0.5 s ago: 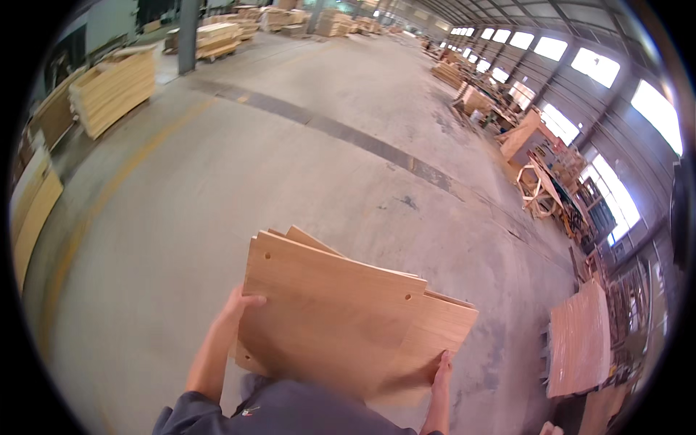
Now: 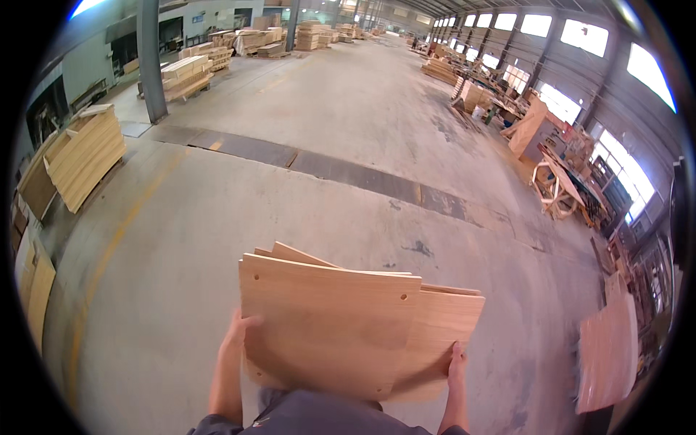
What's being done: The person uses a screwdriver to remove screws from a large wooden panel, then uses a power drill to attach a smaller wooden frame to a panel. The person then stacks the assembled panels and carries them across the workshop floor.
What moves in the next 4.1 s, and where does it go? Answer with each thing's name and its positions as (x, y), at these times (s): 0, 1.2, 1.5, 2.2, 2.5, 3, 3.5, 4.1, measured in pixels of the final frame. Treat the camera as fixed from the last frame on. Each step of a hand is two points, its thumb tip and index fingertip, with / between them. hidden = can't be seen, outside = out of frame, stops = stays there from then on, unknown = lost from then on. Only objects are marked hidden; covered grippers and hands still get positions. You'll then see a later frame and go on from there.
stack of wooden panels: (353, 328) (350, 122) (349, 100) (351, 81) (354, 79) (364, 70) (368, 65) (373, 59)
left hand: (262, 319)/(264, 302) (314, 111)/(312, 113) (319, 88)/(318, 91) (328, 73)/(326, 77) (334, 71)/(332, 75) (346, 63)/(345, 65) (352, 59)/(350, 62) (359, 53)/(359, 55)
right hand: (459, 342)/(452, 351) (402, 132)/(405, 143) (394, 109)/(394, 117) (383, 86)/(383, 93) (384, 85)/(386, 92) (387, 76)/(387, 82) (390, 70)/(390, 75) (389, 65)/(388, 68)

